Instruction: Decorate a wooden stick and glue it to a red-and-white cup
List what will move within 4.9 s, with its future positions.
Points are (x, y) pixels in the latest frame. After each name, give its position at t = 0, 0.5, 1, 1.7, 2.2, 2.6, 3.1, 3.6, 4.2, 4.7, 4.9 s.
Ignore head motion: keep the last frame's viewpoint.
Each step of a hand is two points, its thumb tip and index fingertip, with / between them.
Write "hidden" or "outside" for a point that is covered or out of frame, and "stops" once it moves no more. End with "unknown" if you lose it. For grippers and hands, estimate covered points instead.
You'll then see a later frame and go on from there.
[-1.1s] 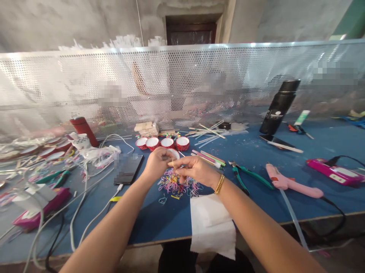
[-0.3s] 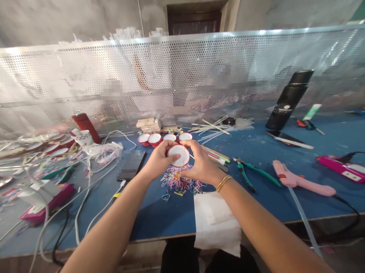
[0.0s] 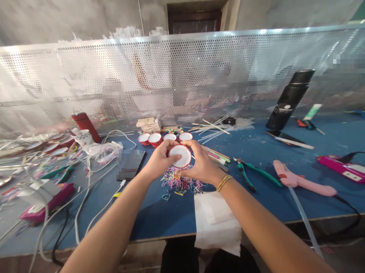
red-and-white cup: (180, 157) (179, 156) (179, 153) (177, 151) (169, 148) (174, 151) (173, 150) (171, 149) (170, 148) (167, 145) (167, 146)
left hand: (183, 157)/(180, 147) (183, 156)/(178, 146) (184, 153)/(176, 145) (180, 150)/(173, 143) (173, 148)/(168, 139) (175, 152)/(173, 143) (173, 150)/(171, 141) (171, 149)/(170, 140) (170, 148)/(169, 139) (167, 145)/(165, 137) (167, 145)/(164, 138)
right hand: (177, 172)/(181, 145) (178, 168)/(182, 147) (178, 163)/(181, 147) (187, 147)/(188, 153) (184, 157)/(186, 157) (180, 176)/(176, 170) (182, 174)/(179, 168) (177, 183)/(171, 178) (177, 191)/(173, 193) (163, 190)/(161, 173) (181, 182)/(172, 179)

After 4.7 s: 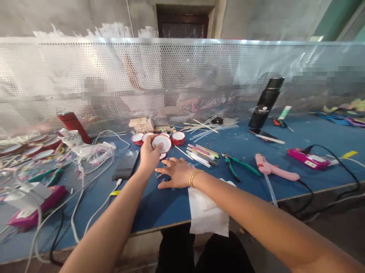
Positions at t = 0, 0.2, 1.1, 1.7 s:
red-and-white cup: (161, 144) (161, 145) (161, 146) (166, 152)
pile of colorful rubber bands: (174, 174) (179, 176) (183, 175) (183, 175)
left hand: (161, 144)/(159, 137) (161, 145)/(159, 137) (160, 146)/(157, 136) (164, 152)/(167, 143)
right hand: (159, 187)/(156, 171) (176, 178)/(168, 176) (177, 159)/(175, 159) (181, 166)/(179, 167)

